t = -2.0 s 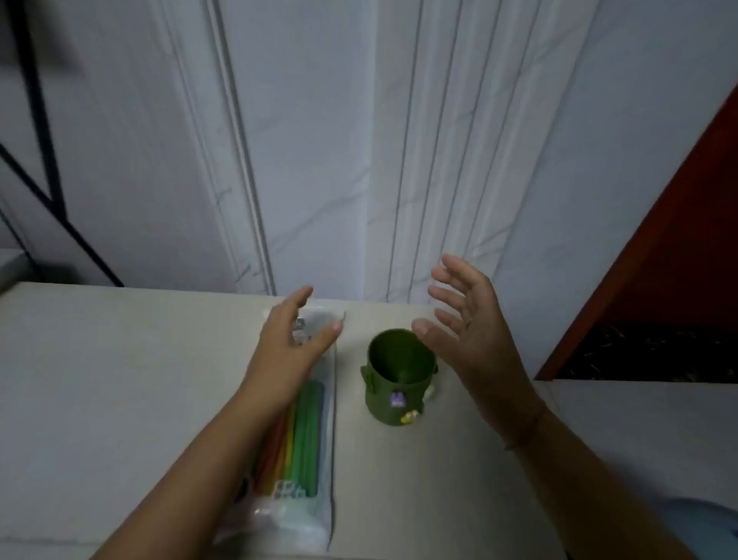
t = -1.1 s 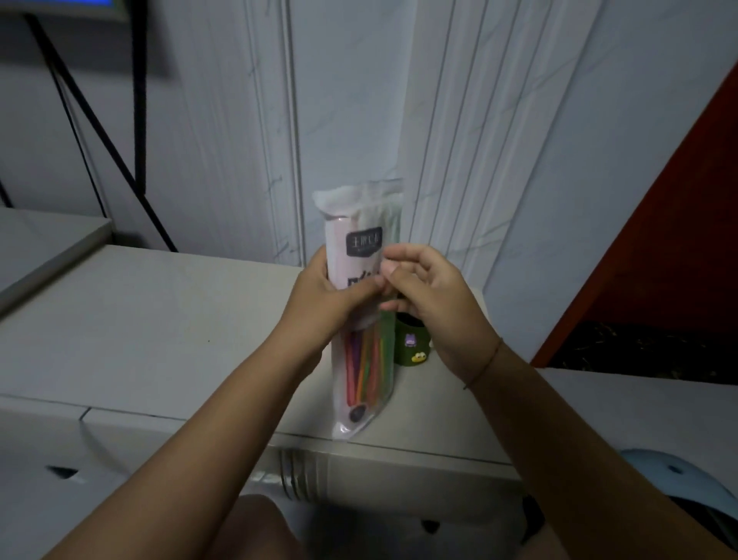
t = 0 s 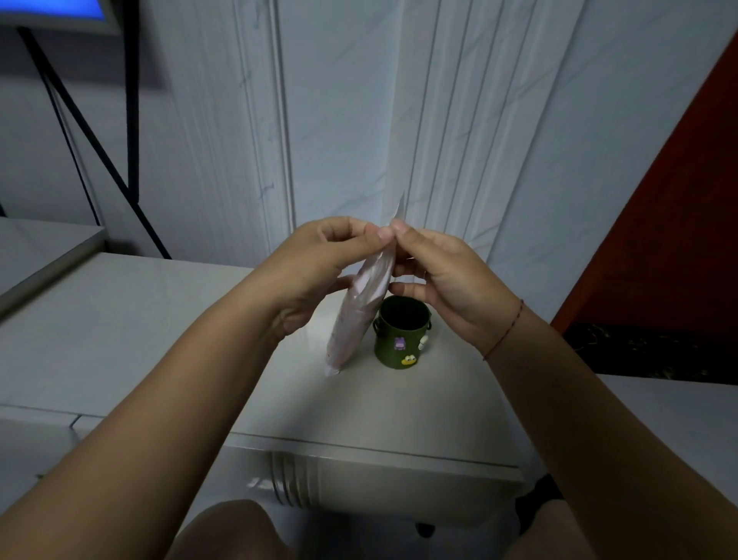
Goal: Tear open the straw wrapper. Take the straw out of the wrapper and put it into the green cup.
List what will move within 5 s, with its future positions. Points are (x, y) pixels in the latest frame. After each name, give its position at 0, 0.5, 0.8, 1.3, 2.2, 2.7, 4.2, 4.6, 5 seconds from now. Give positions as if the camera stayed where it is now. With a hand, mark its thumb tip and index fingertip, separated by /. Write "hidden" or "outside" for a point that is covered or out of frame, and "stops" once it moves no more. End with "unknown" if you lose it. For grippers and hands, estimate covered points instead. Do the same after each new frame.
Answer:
white plastic straw packet: (361, 298) (363, 296) (364, 298) (367, 310) (371, 303) (368, 306) (330, 231) (325, 266) (312, 280)
bunch of green and orange straws: hidden hidden hidden hidden hidden hidden hidden (449, 321) (432, 313)
left hand: (391, 232)/(392, 241) (392, 237)/(395, 240) (391, 239)/(395, 247) (401, 244)/(400, 260) (380, 243)/(388, 257) (386, 235)/(384, 246) (393, 270)/(374, 242) (359, 271)/(351, 254) (357, 288)/(350, 273)
right hand: (392, 222)/(371, 247) (393, 221)/(377, 245) (391, 229)/(379, 248) (404, 237)/(398, 260) (421, 254)/(410, 274) (420, 270)/(411, 250) (439, 292)/(416, 285) (433, 291)/(434, 295) (435, 299)/(432, 292)

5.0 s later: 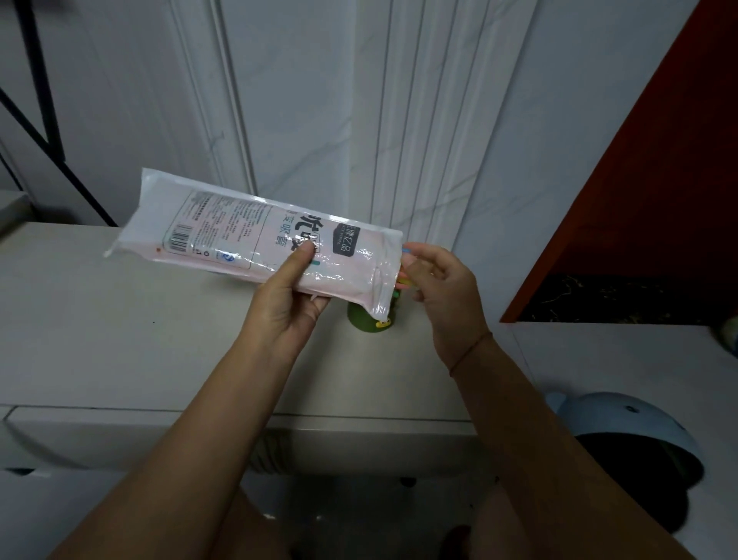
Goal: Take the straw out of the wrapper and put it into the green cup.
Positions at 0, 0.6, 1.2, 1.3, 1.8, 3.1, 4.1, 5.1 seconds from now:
white plastic straw packet: (265, 240) (254, 258) (253, 264) (238, 263) (183, 267) (233, 267) (260, 288) (218, 292)
bunch of green and orange straws: (404, 271) (399, 264) (413, 260) (421, 257) (473, 248) (426, 249) stops
bunch of yellow, pink and green straws: hidden hidden hidden hidden hidden (374, 282) (389, 279) (407, 267)
left hand: (320, 247)/(312, 231) (300, 253)/(289, 239) (294, 255)/(283, 241) (282, 252)/(270, 241) (232, 247)/(221, 243) (283, 262)/(274, 247) (292, 273)/(285, 261) (263, 278)/(249, 268)
right hand: (407, 257)/(405, 248) (420, 253)/(413, 253) (421, 244)/(415, 245) (436, 240)/(433, 244) (501, 230)/(500, 236) (386, 271)/(377, 279) (381, 267)/(374, 266) (426, 252)/(418, 256)

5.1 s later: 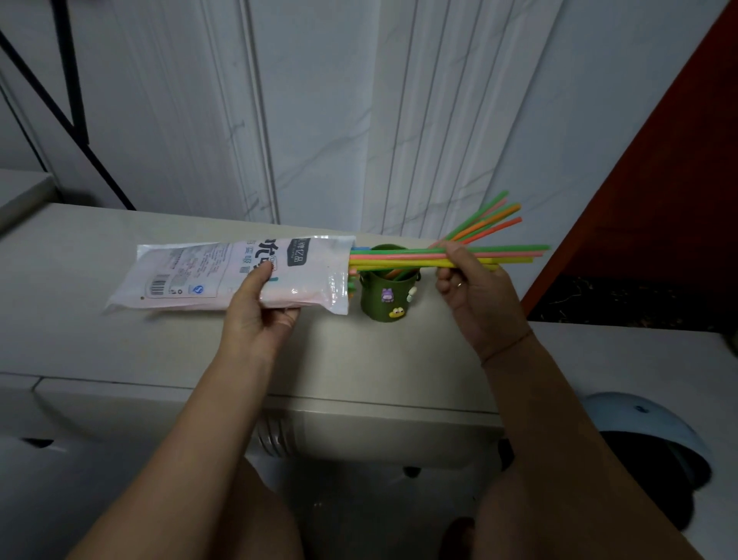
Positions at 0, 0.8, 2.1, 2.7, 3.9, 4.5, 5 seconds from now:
white plastic straw packet: (239, 275) (221, 274) (259, 265) (240, 270) (227, 280) stops
bunch of yellow, pink and green straws: (427, 256) (541, 240) (452, 222) stops
bunch of purple, blue, red and green straws: hidden (341, 250) (386, 265) (392, 275) (463, 261) (507, 249) (521, 243)
left hand: (282, 263)/(268, 254) (264, 259)/(252, 251) (303, 260)/(293, 243) (283, 261)/(272, 246) (270, 268)/(257, 256) stops
right hand: (445, 243)/(437, 246) (496, 230)/(495, 234) (418, 270)/(413, 284) (425, 272)/(421, 276) (487, 247)/(481, 247) (528, 231)/(522, 233) (534, 222)/(532, 225)

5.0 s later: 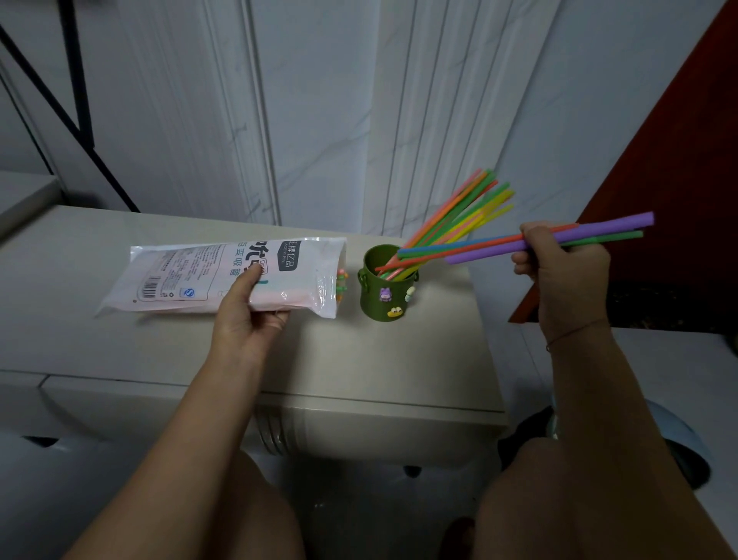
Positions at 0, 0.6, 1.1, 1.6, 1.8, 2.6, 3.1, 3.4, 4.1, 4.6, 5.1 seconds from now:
white plastic straw packet: (228, 276) (235, 278) (249, 280) (258, 274) (261, 277) (244, 282) (260, 284) (221, 287) (230, 285) (245, 284) (250, 256)
bunch of purple, blue, red and green straws: (515, 242) (452, 236) stops
bunch of pink and green straws: hidden hidden hidden hidden (377, 283) (394, 284) (420, 278) (457, 262) (468, 246) (449, 238) (451, 240)
bunch of orange and pink straws: hidden hidden hidden hidden hidden hidden hidden (346, 289) (354, 291) (367, 293) (393, 314)
left hand: (273, 265)/(259, 256) (275, 267)/(261, 258) (287, 268)/(273, 257) (300, 266)/(290, 252) (302, 269)/(292, 254) (284, 268)/(270, 261) (302, 274)/(289, 262) (266, 274)/(256, 266) (274, 273)/(263, 265) (285, 272)/(275, 260) (309, 268)/(297, 249)
right hand: (529, 222)/(526, 225) (420, 257)/(424, 252) (430, 258)/(427, 269) (365, 292)/(361, 269) (371, 289)/(367, 278) (406, 275)/(402, 274) (401, 268)/(392, 266) (457, 249)/(453, 251) (446, 246)/(445, 252) (406, 260)/(414, 262) (398, 289)/(371, 288)

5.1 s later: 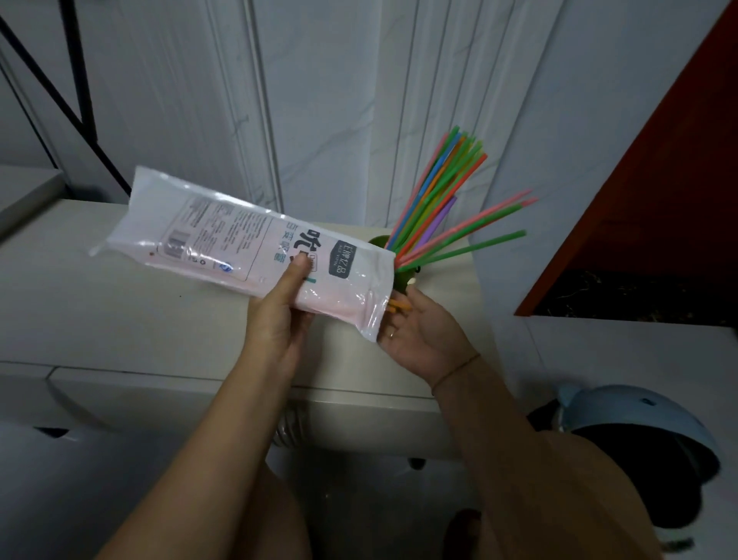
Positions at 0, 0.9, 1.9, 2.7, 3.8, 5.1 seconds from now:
white plastic straw packet: (254, 248) (267, 276) (228, 293) (249, 287) (264, 281) (260, 291)
bunch of orange and pink straws: (398, 306) (392, 282) (468, 251) (464, 241) (448, 230) (448, 230)
bunch of green, yellow and pale pink straws: hidden hidden (346, 276) (368, 281) (389, 283) (396, 284)
left hand: (313, 260)/(301, 241) (307, 266)/(298, 253) (272, 278)/(260, 270) (293, 277)/(279, 266) (311, 275)/(298, 262) (298, 280)/(286, 271)
right hand: (403, 281)/(375, 280) (384, 286)/(380, 279) (470, 238)/(465, 240) (421, 251)/(417, 253) (386, 287)/(381, 285) (404, 279)/(401, 277)

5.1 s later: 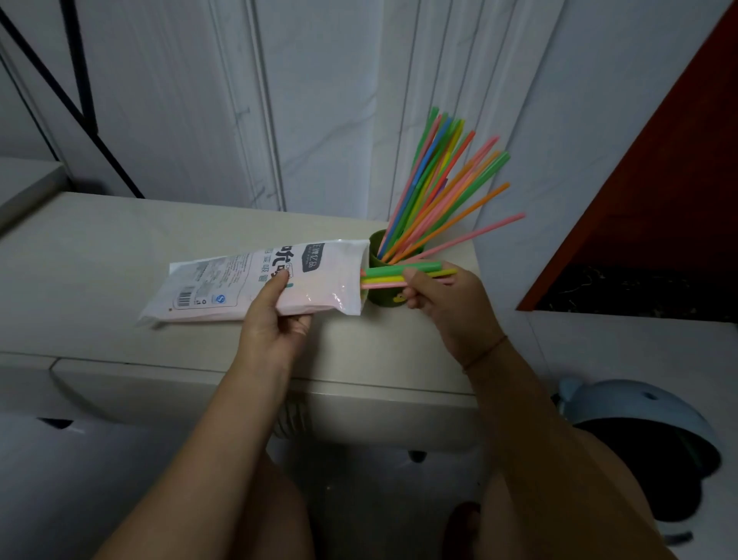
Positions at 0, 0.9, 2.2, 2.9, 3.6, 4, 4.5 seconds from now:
white plastic straw packet: (262, 283) (231, 285) (246, 280) (248, 244) (244, 277) (261, 283) (255, 284)
bunch of green, yellow and pale pink straws: (398, 276) (460, 254) (450, 228) (457, 235) stops
bunch of pink, yellow, green and blue straws: hidden (354, 282) (368, 285) (393, 314) (392, 281) (409, 269) (421, 266)
left hand: (299, 272)/(288, 264) (276, 275)/(260, 270) (291, 272)/(278, 263) (314, 267)/(298, 244) (287, 272)/(275, 263) (301, 274)/(291, 266) (297, 274)/(286, 268)
right hand: (406, 271)/(403, 270) (466, 240)/(459, 243) (436, 233)/(439, 236) (392, 288)/(375, 287) (420, 269)/(417, 273) (409, 261)/(408, 255) (426, 254)/(422, 254)

